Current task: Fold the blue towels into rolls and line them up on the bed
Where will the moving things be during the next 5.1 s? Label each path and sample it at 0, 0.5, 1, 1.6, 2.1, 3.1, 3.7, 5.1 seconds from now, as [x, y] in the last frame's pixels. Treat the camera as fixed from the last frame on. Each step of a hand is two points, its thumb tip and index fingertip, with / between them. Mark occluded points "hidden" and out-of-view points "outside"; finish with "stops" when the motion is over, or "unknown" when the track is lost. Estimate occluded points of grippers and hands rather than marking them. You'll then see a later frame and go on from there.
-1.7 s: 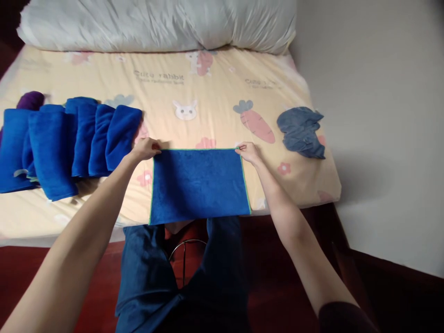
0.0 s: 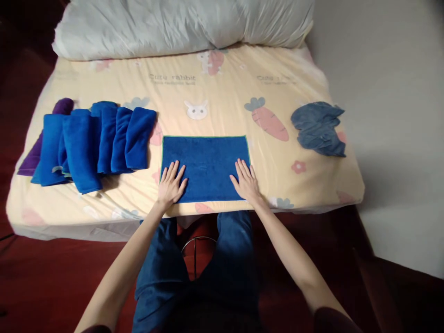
blue towel with green trim: [205, 167] [206, 171] [207, 172] [208, 170] [207, 171] [207, 171] [207, 171] [205, 180]
left hand: [187, 181]/[187, 166] [163, 216]/[164, 200] [163, 209]/[175, 197] [161, 202]/[168, 192] [161, 198]/[165, 192] [160, 190]/[161, 193] [160, 188]/[160, 192] [156, 205]/[166, 195]
right hand: [232, 178]/[235, 162] [255, 207]/[250, 194] [249, 205]/[246, 193] [256, 198]/[248, 189] [256, 199]/[251, 193] [256, 188]/[256, 194] [254, 184]/[255, 192] [254, 199]/[244, 192]

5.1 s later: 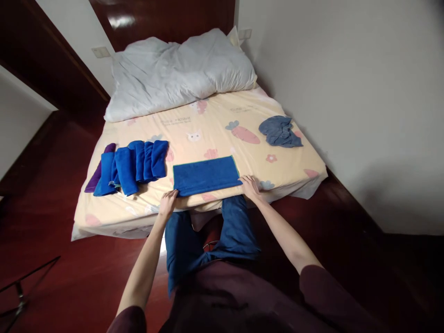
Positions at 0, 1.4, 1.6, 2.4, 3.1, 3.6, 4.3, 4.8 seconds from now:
blue towel with green trim: [206, 177] [205, 178] [206, 176] [206, 183] [207, 184] [206, 184] [206, 183] [207, 188]
left hand: [175, 197]/[181, 190] [174, 194]/[169, 189] [179, 201]/[178, 190] [175, 203]/[179, 193] [176, 198]/[174, 202] [176, 197]/[171, 195] [180, 198]/[184, 187] [176, 201]/[178, 194]
right hand: [243, 183]/[235, 180] [243, 176]/[244, 177] [242, 186]/[240, 177] [245, 186]/[236, 181] [242, 181]/[246, 186] [239, 179]/[243, 185] [239, 183]/[231, 176] [240, 183]/[236, 181]

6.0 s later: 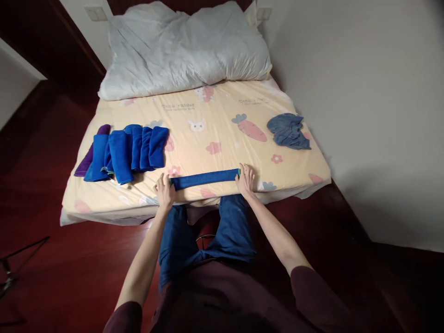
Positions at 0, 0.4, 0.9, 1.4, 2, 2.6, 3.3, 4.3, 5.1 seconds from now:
blue towel with green trim: [205, 179] [204, 180] [206, 179] [195, 166] [142, 146] [141, 148] stops
left hand: [174, 185]/[171, 175] [178, 195]/[174, 188] [181, 177]/[180, 185] [172, 152]/[170, 153] [111, 128]/[111, 130] [120, 133]/[115, 130] [116, 139]/[105, 122] [213, 179]/[212, 179] [212, 182]/[212, 180]
right hand: [239, 176]/[238, 166] [236, 177]/[230, 171] [234, 180]/[227, 173] [220, 185]/[218, 182] [146, 183]/[148, 176] [138, 177]/[142, 172] [155, 191]/[172, 170] [237, 206]/[235, 201] [269, 144]/[269, 140]

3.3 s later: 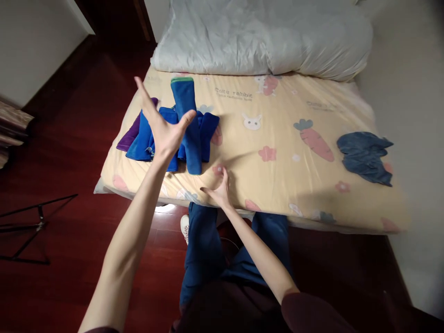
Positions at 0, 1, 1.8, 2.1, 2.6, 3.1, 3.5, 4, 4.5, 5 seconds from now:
gray-blue towel with white lettering: [365, 155] [365, 155] [373, 147] [320, 181] [304, 224] [292, 263] [264, 263] [274, 282] [292, 276] [294, 249]
left hand: [191, 121]/[181, 95] [266, 191]/[263, 189] [260, 192]/[260, 190] [264, 193]/[262, 193] [302, 267]/[308, 274] [278, 275]/[264, 264] [193, 279]/[198, 279] [166, 290]/[170, 268] [167, 285]/[185, 267] [153, 264]/[160, 243]
right hand: [201, 188]/[223, 168] [300, 236]/[297, 228] [345, 166]/[345, 160] [296, 208]/[297, 208] [312, 279]/[302, 270] [361, 308]/[351, 296] [396, 328]/[375, 297] outside/[403, 315] outside outside

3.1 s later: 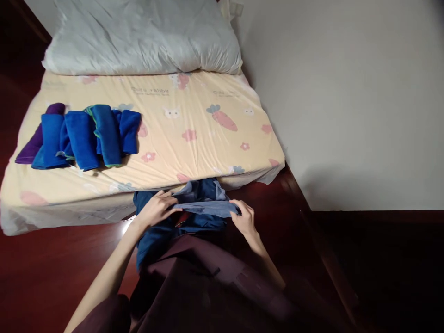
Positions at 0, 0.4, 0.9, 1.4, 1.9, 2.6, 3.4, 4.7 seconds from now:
gray-blue towel with white lettering: [203, 203] [174, 208] [184, 217] [195, 209] [189, 189] [202, 152] [203, 140] [195, 157]
left hand: [180, 209]/[176, 209] [98, 228]/[104, 227] [76, 247]/[80, 233] [69, 238]/[92, 225] [40, 219]/[56, 211] [102, 107]/[106, 114] [148, 161]/[150, 159] [147, 128]/[142, 129]
right hand: [233, 208]/[228, 204] [252, 211]/[240, 199] [260, 208]/[257, 203] [276, 191]/[274, 191] [279, 182]/[277, 180] [282, 130]/[284, 129] [254, 152]/[257, 151] [241, 126]/[243, 127]

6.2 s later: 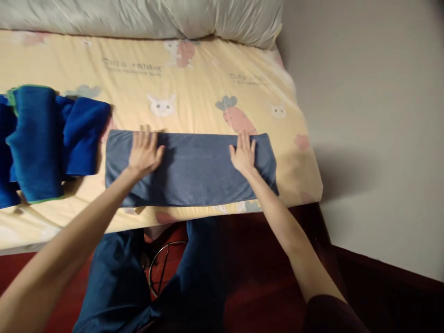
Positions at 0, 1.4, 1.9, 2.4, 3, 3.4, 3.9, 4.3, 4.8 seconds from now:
left hand: [165, 150]/[157, 134] [122, 201]/[116, 180] [140, 143]/[130, 130] [120, 197]/[112, 176] [130, 278]/[133, 260] [133, 272]/[138, 255] [137, 265]/[140, 251] [136, 267]/[140, 254] [131, 276]/[137, 262]
right hand: [230, 148]/[238, 136] [266, 179]/[271, 169] [253, 143]/[260, 136] [265, 181]/[269, 169] [217, 263]/[219, 243] [258, 187]/[265, 172] [254, 146]/[260, 136] [258, 165]/[259, 156] [205, 219]/[203, 216]

